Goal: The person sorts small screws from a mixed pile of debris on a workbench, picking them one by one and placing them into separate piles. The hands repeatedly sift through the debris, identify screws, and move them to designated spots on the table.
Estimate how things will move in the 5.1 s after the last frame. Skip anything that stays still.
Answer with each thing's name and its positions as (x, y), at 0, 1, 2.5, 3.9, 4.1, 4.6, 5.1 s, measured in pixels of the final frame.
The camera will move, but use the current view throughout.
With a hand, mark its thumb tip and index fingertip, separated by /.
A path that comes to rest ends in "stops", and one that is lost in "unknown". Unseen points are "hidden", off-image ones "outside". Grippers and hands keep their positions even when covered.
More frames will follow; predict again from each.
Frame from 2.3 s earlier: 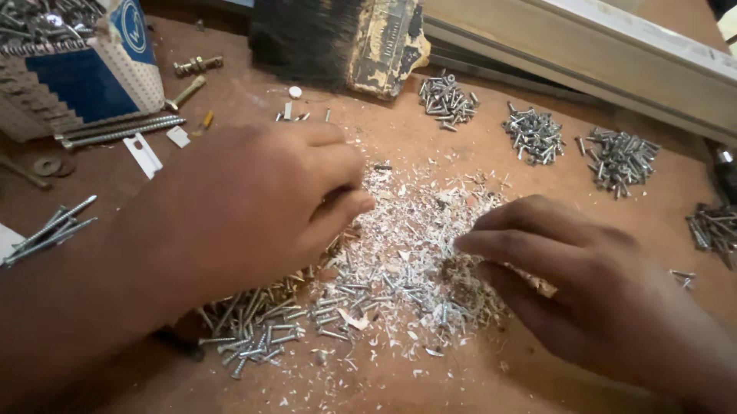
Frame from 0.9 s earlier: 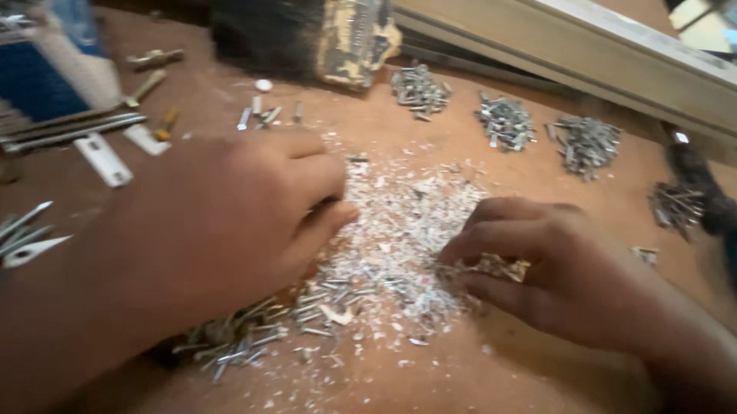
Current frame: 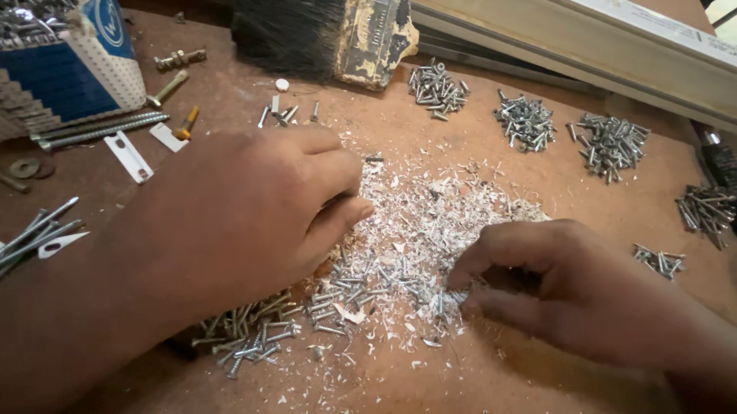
few small silver screws: (465, 301) (511, 286) (441, 67) hidden hidden hidden hidden
left hand: (359, 212)/(332, 198) (361, 209)/(334, 196) (372, 191)/(353, 179) (367, 211)/(341, 195) (369, 213)/(343, 201) (395, 311)/(392, 283) (376, 291)/(377, 268)
right hand: (479, 304)/(465, 287) (540, 287)/(490, 285) (480, 79)/(465, 57) (463, 284)/(470, 278) (446, 309)/(456, 293) (431, 288)/(434, 278) (455, 261)/(453, 249)

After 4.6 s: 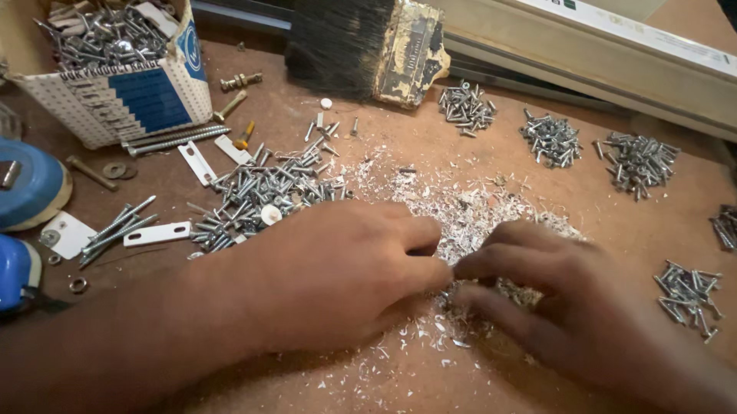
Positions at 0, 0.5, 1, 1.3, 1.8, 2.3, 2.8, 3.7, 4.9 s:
small handful of short screws: hidden hidden hidden (501, 269) (514, 277) (526, 285) hidden hidden hidden
left hand: (426, 311)/(423, 286) (408, 292)/(409, 270) (397, 296)/(406, 286) (394, 295)/(400, 281) (391, 285)/(390, 273) (405, 253)/(416, 236) (403, 249)/(412, 241) (389, 250)/(424, 242) (395, 245)/(418, 237)
right hand: (458, 295)/(461, 286) (482, 270)/(480, 259) (469, 313)/(465, 295) (512, 270)/(513, 247) (474, 283)/(478, 278) (528, 266)/(503, 248) (551, 263)/(522, 208) (497, 319)/(506, 301) (461, 265)/(463, 257)

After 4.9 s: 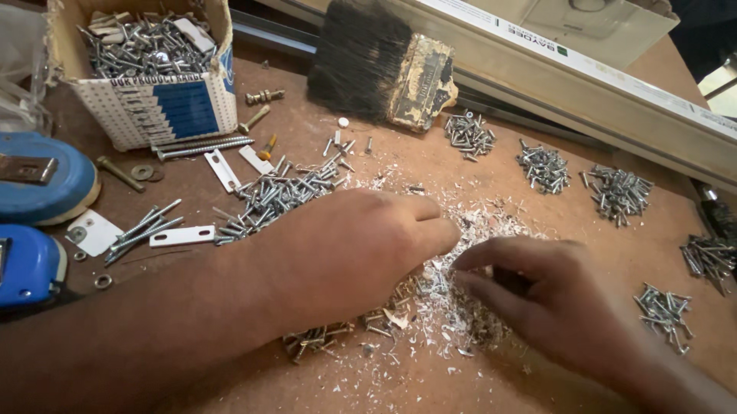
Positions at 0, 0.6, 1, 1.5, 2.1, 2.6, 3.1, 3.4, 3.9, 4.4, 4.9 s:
small handful of short screws: hidden hidden (496, 303) (479, 389) hidden hidden (568, 192) (579, 184) (627, 144) hidden hidden
left hand: (406, 257)/(427, 251) (431, 264)/(447, 245) (431, 258)/(442, 233) (401, 250)/(402, 231) (387, 240)/(389, 226) (402, 233)/(407, 225) (407, 234)/(412, 227) (416, 232)/(419, 225) (411, 235)/(417, 223) (415, 242)/(417, 229) (405, 236)/(419, 225)
right hand: (461, 281)/(461, 273) (495, 283)/(497, 281) (512, 264)/(462, 281) (493, 412)/(466, 410) outside/(514, 413) (586, 266)/(554, 264) (634, 137)/(564, 164) (590, 192)/(564, 170) (614, 160)/(610, 144) (562, 156)/(546, 145) (614, 148)/(595, 128)

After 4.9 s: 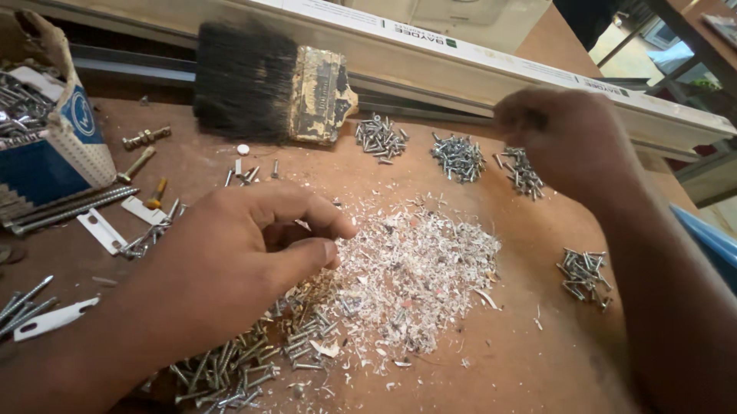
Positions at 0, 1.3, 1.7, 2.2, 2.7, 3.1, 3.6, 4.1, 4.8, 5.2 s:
left hand: (327, 256)/(343, 240) (320, 197)/(317, 168) (303, 177)/(300, 151) (295, 198)/(290, 135) (284, 194)/(294, 146) (321, 294)/(331, 293) (285, 304)/(304, 297) (298, 307)/(322, 287) (340, 313)/(326, 308) (338, 301)/(339, 284)
right hand: (517, 128)/(498, 111) (396, 131)/(384, 130) (382, 186)/(377, 180) (366, 210)/(363, 201) (378, 267)/(383, 259) (370, 272)/(369, 261) (403, 262)/(394, 252) (373, 295)/(372, 289) (492, 260)/(487, 251) (426, 303)/(424, 289)

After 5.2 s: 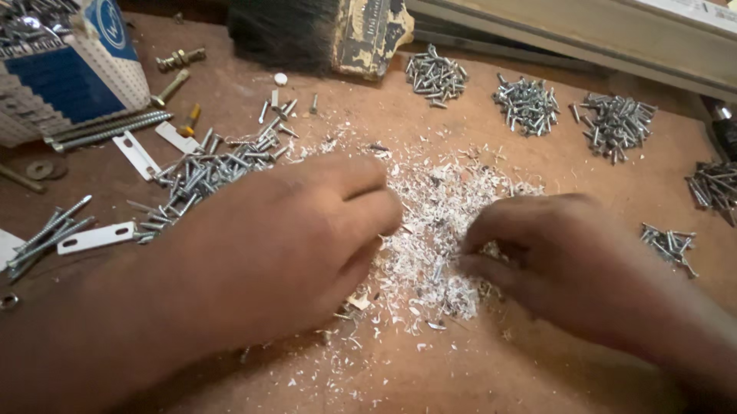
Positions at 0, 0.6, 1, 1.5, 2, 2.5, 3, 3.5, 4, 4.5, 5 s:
few small silver screws: hidden (594, 197) (623, 164) (610, 136) (599, 112) (589, 92) hidden hidden hidden hidden hidden
left hand: (372, 253)/(375, 235) (384, 341)/(384, 316) (387, 324)/(410, 281) (361, 300)/(382, 269) (377, 250)/(376, 243) (353, 249)/(389, 233) (354, 233)/(396, 216) (360, 186)/(390, 165) (343, 149)/(349, 140) (323, 197)/(350, 194) (284, 156)/(317, 141)
right hand: (466, 266)/(465, 251) (615, 197)/(572, 183) (613, 166)/(586, 149) (586, 134)/(579, 126) (576, 83)/(574, 74) (603, 81)/(577, 78) (569, 94)/(567, 79) (571, 85)/(565, 74) (408, 254)/(380, 225) (416, 243)/(391, 218) (431, 274)/(387, 239)

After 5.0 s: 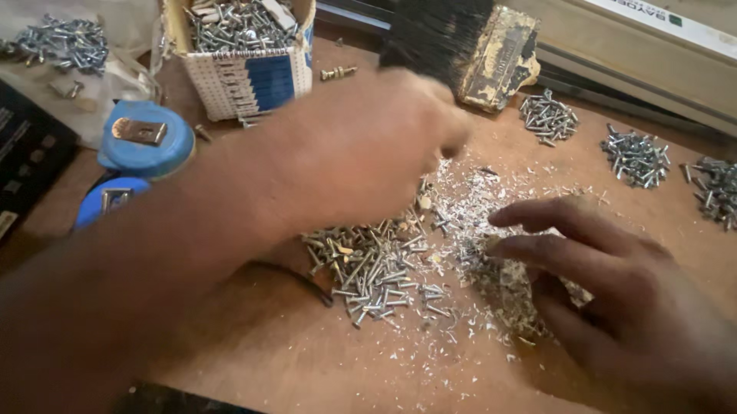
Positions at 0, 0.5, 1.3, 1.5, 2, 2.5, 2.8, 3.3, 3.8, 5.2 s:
pile of white shavings: (512, 259) (554, 234) (568, 258) stops
cluster of silver screws: (386, 270) (386, 270) (447, 272) (403, 260) (475, 267) (508, 273) stops
left hand: (411, 163)/(438, 156) (395, 139)/(423, 127) (422, 121)/(445, 115) (421, 132)/(449, 124) (422, 150)/(452, 139) (420, 158)/(454, 150) (426, 166)/(459, 159) (432, 164)/(453, 165) (423, 170)/(448, 168) (417, 183)/(452, 177)
right hand: (518, 297)/(478, 255) (473, 314)/(440, 260) (482, 368)/(431, 283) (439, 392)/(397, 299) (468, 304)/(447, 221) (633, 223)/(615, 213) (577, 271)/(553, 253) (555, 279)/(545, 259) (581, 269)/(557, 230) (542, 299)/(542, 294)

